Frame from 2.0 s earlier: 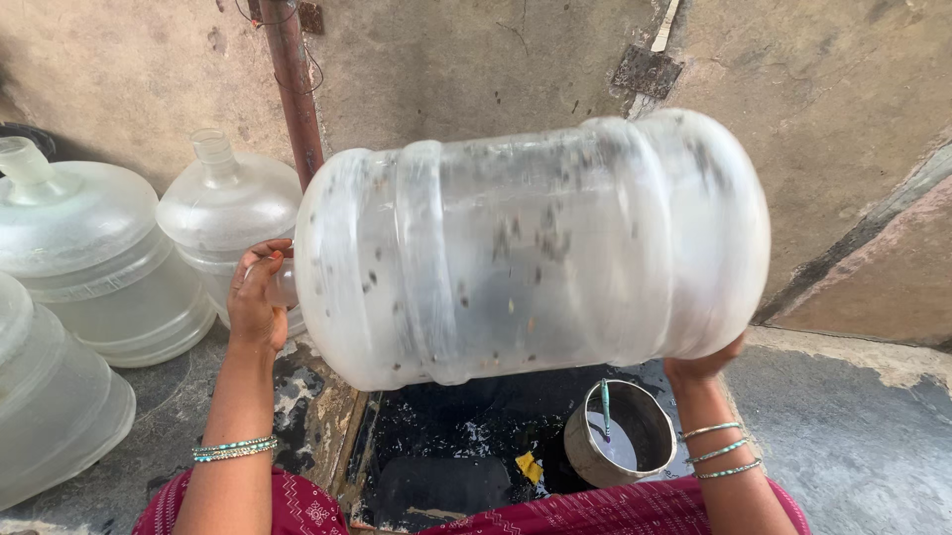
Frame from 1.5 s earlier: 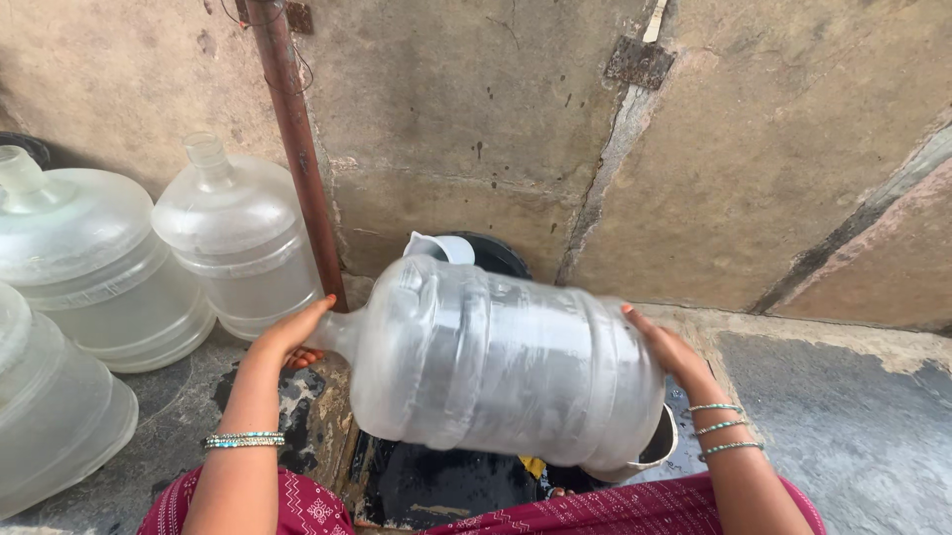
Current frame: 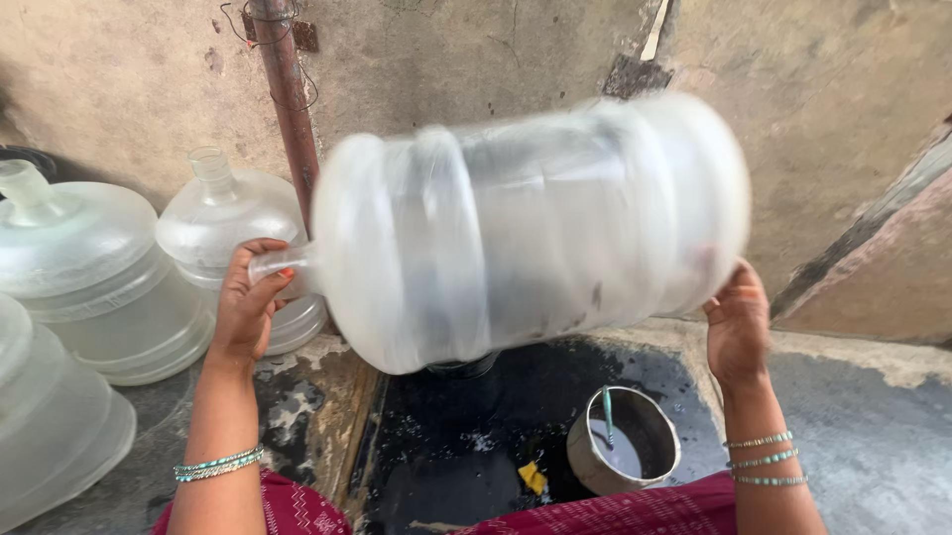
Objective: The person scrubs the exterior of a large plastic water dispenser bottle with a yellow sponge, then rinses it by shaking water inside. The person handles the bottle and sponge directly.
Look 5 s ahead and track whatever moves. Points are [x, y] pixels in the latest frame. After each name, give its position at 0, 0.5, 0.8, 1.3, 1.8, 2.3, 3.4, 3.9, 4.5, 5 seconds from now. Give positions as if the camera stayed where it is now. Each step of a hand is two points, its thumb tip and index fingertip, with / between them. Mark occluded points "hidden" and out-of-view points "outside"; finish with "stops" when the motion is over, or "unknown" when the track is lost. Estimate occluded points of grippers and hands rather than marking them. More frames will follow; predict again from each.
large clear plastic water bottle: [528, 235] [520, 278] [497, 387] [533, 256] [508, 352] [542, 228] [528, 231] [511, 301] [528, 239] [523, 277]
left hand: [288, 272]/[280, 252] [289, 275]/[306, 286] [333, 307]/[315, 341] [285, 268]/[284, 266] [326, 299]/[329, 333] [284, 270]/[286, 254] [277, 271]/[272, 252] [299, 285]/[300, 286] [280, 275]/[269, 245] [266, 268]/[280, 274]
right hand: [735, 288]/[711, 260] [727, 305]/[687, 284] [621, 331]/[629, 354] [758, 298]/[725, 253] [655, 300]/[633, 320] [771, 299]/[717, 267] [752, 296]/[702, 265] [704, 297]/[670, 283] [737, 299]/[693, 273] [733, 316]/[688, 285]

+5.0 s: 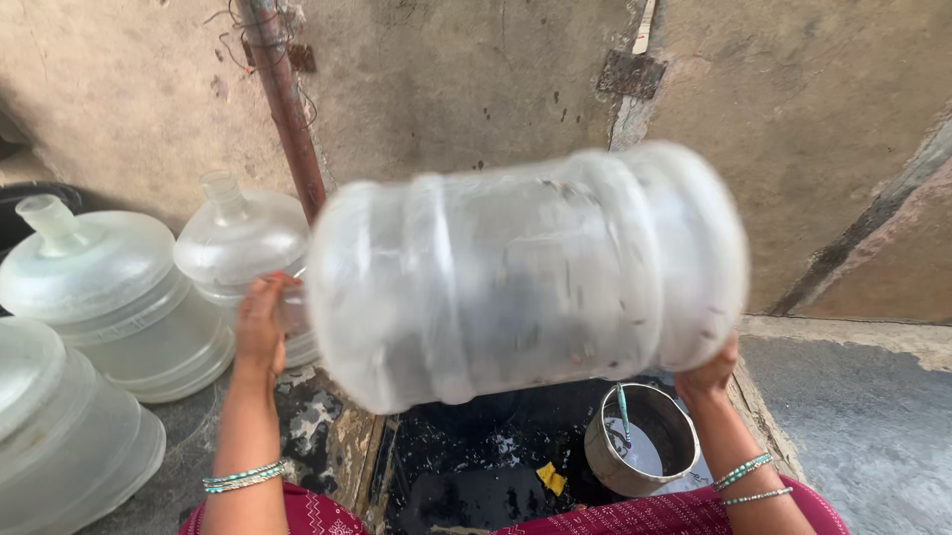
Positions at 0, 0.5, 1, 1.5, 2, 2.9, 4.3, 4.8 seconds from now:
large clear plastic water bottle: [524, 279] [505, 341] [532, 282] [503, 384] [540, 274] [516, 286] [544, 287] [517, 370]
left hand: [274, 282]/[287, 288] [319, 306]/[311, 315] [282, 307]/[280, 311] [333, 319]/[321, 350] [285, 290]/[287, 285] [303, 299]/[302, 289] [298, 303]/[294, 302] [346, 324]/[341, 359]
right hand: [734, 308]/[689, 280] [646, 317]/[651, 317] [749, 299]/[701, 266] [627, 328]/[643, 359] [753, 314]/[711, 276] [689, 310]/[685, 287] [740, 305]/[698, 274] [662, 308]/[642, 320]

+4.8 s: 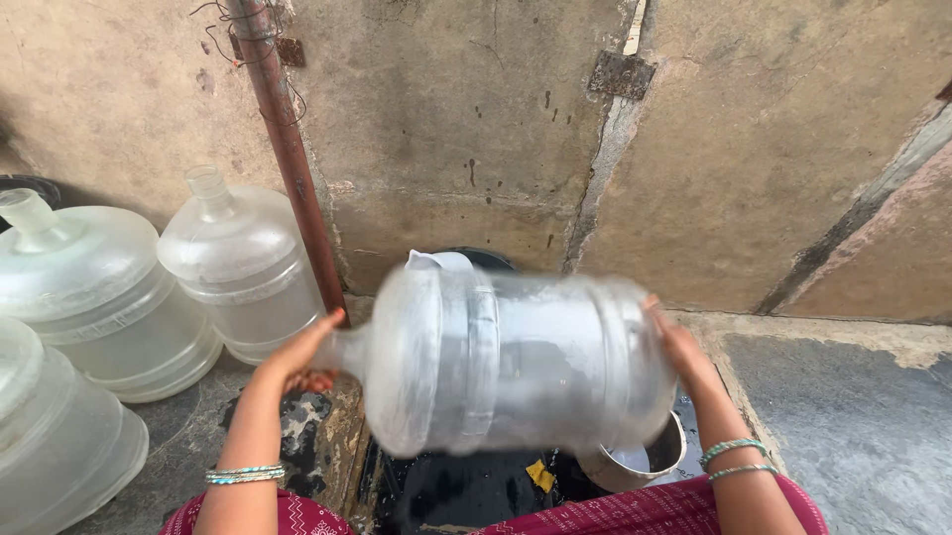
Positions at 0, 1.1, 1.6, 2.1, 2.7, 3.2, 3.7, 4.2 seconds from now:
large clear plastic water bottle: [513, 361] [512, 366] [523, 237] [514, 324] [523, 241] [492, 332] [511, 247] [513, 287]
left hand: [339, 315]/[334, 350] [336, 319]/[334, 353] [285, 284]/[278, 267] [317, 302]/[324, 313] [264, 274]/[275, 262] [284, 295]/[308, 332] [274, 300]/[277, 277] [299, 307]/[307, 305]
right hand: [659, 300]/[638, 311] [639, 304]/[659, 328] [745, 286]/[703, 263] [691, 294]/[649, 295] [735, 291]/[701, 255] [657, 287]/[631, 297] [718, 287]/[687, 263] [724, 298]/[676, 274]

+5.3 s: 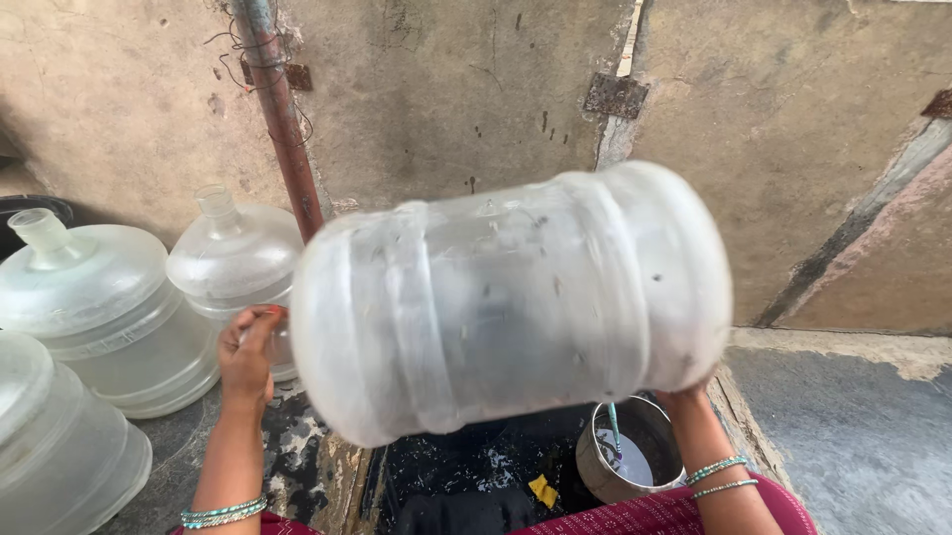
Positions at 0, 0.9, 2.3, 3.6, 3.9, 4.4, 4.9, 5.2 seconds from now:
large clear plastic water bottle: [509, 303] [535, 284] [544, 293] [524, 317] [488, 376] [526, 245] [499, 302] [442, 371]
left hand: [273, 316]/[279, 319] [290, 319]/[287, 295] [282, 305]/[308, 289] [251, 315]/[261, 303] [301, 318]/[306, 345] [260, 307]/[249, 271] [266, 306]/[271, 311] [229, 306]/[235, 287]
right hand: [693, 312]/[659, 287] [759, 318]/[716, 284] [749, 313]/[706, 276] [735, 318]/[683, 289] [642, 318]/[617, 328] [769, 317]/[724, 277] [693, 314]/[655, 299] [605, 343]/[577, 360]

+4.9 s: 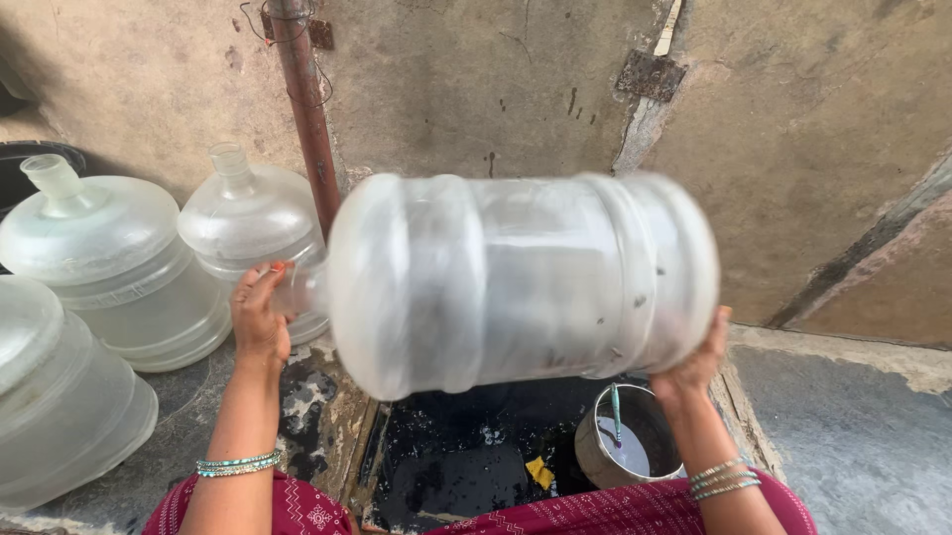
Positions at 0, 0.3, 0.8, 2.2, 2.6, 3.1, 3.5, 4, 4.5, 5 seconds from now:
large clear plastic water bottle: [518, 279] [455, 347] [411, 394] [475, 311] [472, 266] [542, 243] [487, 359] [578, 241] [483, 376] [565, 237]
left hand: [279, 270]/[283, 275] [242, 265]/[249, 246] [510, 340]/[491, 312] [364, 283]/[318, 239] [317, 270]/[292, 209] [382, 323]/[316, 213] [388, 292]/[359, 307] [405, 393]/[300, 230] [382, 303]/[351, 315] [366, 416]/[239, 256]
right hand: [720, 304]/[678, 287] [621, 329]/[589, 345] [487, 391]/[505, 336] [641, 327]/[612, 354] [672, 298]/[642, 294] [766, 265]/[714, 261] [667, 327]/[662, 349] [830, 254]/[762, 247] [656, 342]/[649, 368] [851, 269]/[780, 257]

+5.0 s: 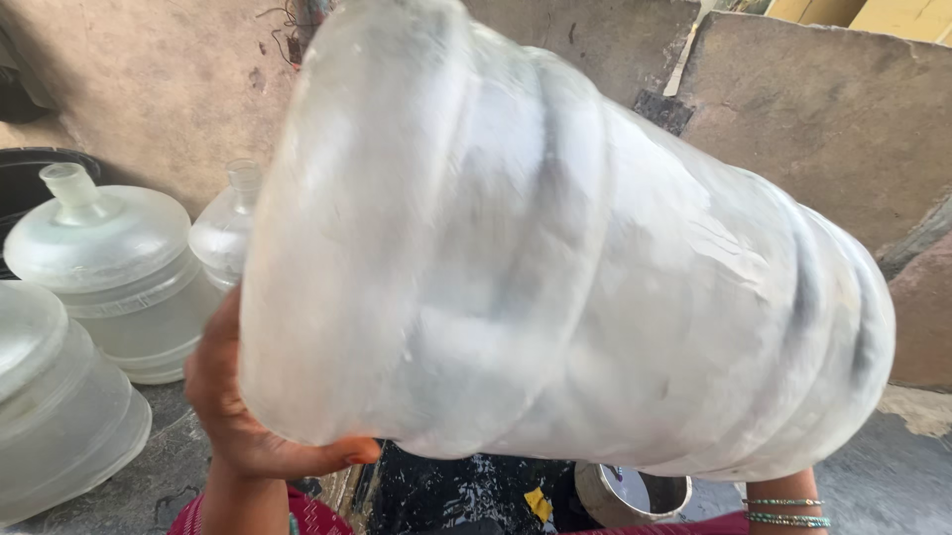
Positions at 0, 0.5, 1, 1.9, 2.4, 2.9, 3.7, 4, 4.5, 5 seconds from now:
large clear plastic water bottle: [565, 267] [481, 399] [540, 267] [520, 258] [485, 343] [524, 261] [481, 397] [558, 262] [525, 339] [533, 270]
left hand: [372, 432]/[263, 271] [379, 323]/[359, 341] [354, 365]/[320, 255] [294, 311]/[295, 240] [363, 308]/[338, 281] [318, 339]/[289, 252] [371, 325]/[340, 346] [320, 316]/[322, 243] [390, 316]/[375, 282] [307, 314]/[319, 255]
right hand: [836, 311]/[769, 296] [660, 358]/[660, 413] [791, 322]/[748, 300] [764, 326]/[732, 317] [687, 343]/[662, 375] [768, 330]/[729, 313] [659, 350]/[662, 401] [826, 341]/[779, 320] [729, 341]/[712, 370] [773, 336]/[745, 316]

